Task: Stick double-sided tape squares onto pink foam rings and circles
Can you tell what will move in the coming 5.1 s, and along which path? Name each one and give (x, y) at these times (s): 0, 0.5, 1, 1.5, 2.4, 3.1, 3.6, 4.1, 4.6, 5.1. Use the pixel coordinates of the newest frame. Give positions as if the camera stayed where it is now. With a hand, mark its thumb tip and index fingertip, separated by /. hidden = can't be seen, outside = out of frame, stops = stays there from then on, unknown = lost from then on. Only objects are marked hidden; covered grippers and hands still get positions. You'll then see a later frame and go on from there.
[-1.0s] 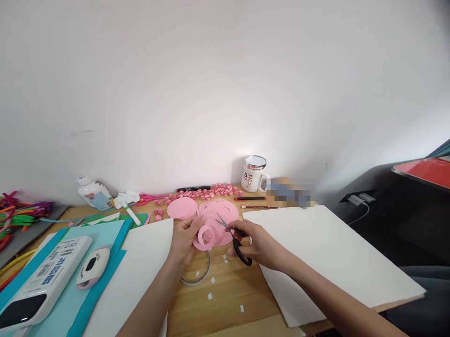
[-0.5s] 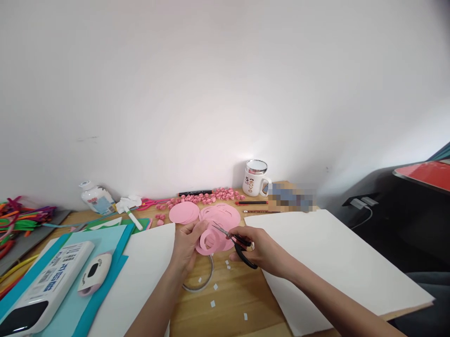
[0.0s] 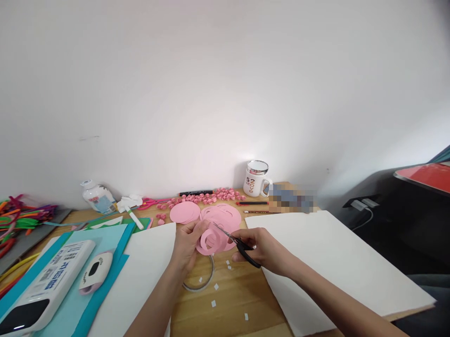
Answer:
black-handled scissors: (238, 243) (245, 240) (279, 237) (281, 233) stops
pink spiral-cut circle: (210, 240) (210, 240) (212, 241) (215, 238) (222, 237) stops
left hand: (210, 223)/(210, 228) (210, 222)/(210, 228) (212, 222)/(214, 220) (210, 222)/(211, 220) (221, 228)/(219, 227) stops
right hand: (232, 258)/(236, 254) (243, 253)/(242, 249) (281, 228)/(272, 224) (220, 231)/(219, 224) (228, 223)/(221, 230) (226, 235)/(224, 230) (225, 234)/(223, 231) (228, 226)/(223, 226) stops

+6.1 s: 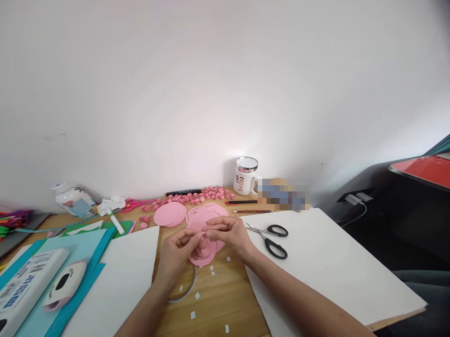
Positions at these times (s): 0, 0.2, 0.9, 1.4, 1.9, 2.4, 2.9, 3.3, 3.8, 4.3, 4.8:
left hand: (203, 235)/(203, 241) (205, 236)/(205, 245) (202, 234)/(203, 240) (204, 236)/(205, 239) (205, 237)/(207, 238) (202, 234)/(203, 238) (204, 237)/(205, 242) (204, 236)/(205, 244) (202, 235)/(203, 241) (203, 236)/(205, 242) (206, 240)/(211, 248)
right hand: (208, 235)/(207, 225) (208, 239)/(207, 226) (209, 234)/(206, 224) (207, 236)/(207, 223) (206, 245)/(210, 232) (207, 239)/(205, 234) (207, 239)/(209, 231) (207, 240)/(208, 236) (209, 239)/(207, 232) (209, 239)/(210, 230) (207, 248)/(212, 236)

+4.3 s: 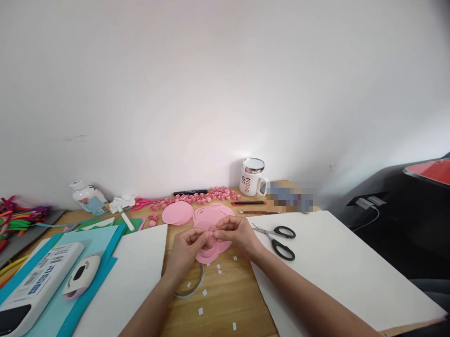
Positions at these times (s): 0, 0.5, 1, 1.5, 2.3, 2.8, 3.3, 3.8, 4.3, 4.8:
pink spiral-cut circle: (207, 247) (209, 250) (210, 252) (217, 260) (222, 258) (219, 254) (218, 254) (216, 253) stops
left hand: (211, 233)/(213, 239) (214, 237)/(219, 245) (220, 244)/(227, 253) (216, 240)/(220, 244) (216, 240)/(225, 238) (212, 234)/(217, 244) (213, 235)/(217, 245) (211, 233)/(215, 243) stops
right hand: (217, 236)/(217, 228) (215, 245)/(220, 233) (212, 257)/(215, 238) (214, 247)/(214, 236) (220, 232)/(211, 229) (220, 223)/(217, 221) (221, 222)/(221, 217) (220, 224)/(219, 224) stops

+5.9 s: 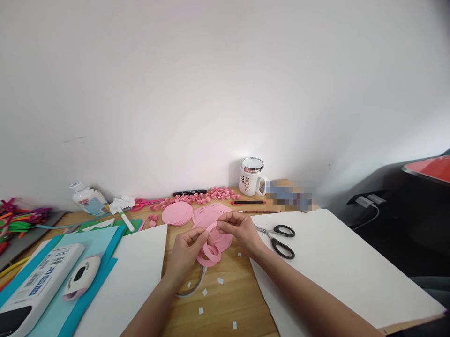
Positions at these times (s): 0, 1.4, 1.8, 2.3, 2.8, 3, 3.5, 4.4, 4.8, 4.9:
pink spiral-cut circle: (210, 249) (219, 245) stops
left hand: (210, 232)/(213, 245) (214, 235)/(215, 221) (213, 232)/(212, 220) (213, 233)/(218, 230) (213, 234)/(218, 230) (211, 233)/(216, 229) (211, 232)/(216, 232) (212, 233)/(218, 236) stops

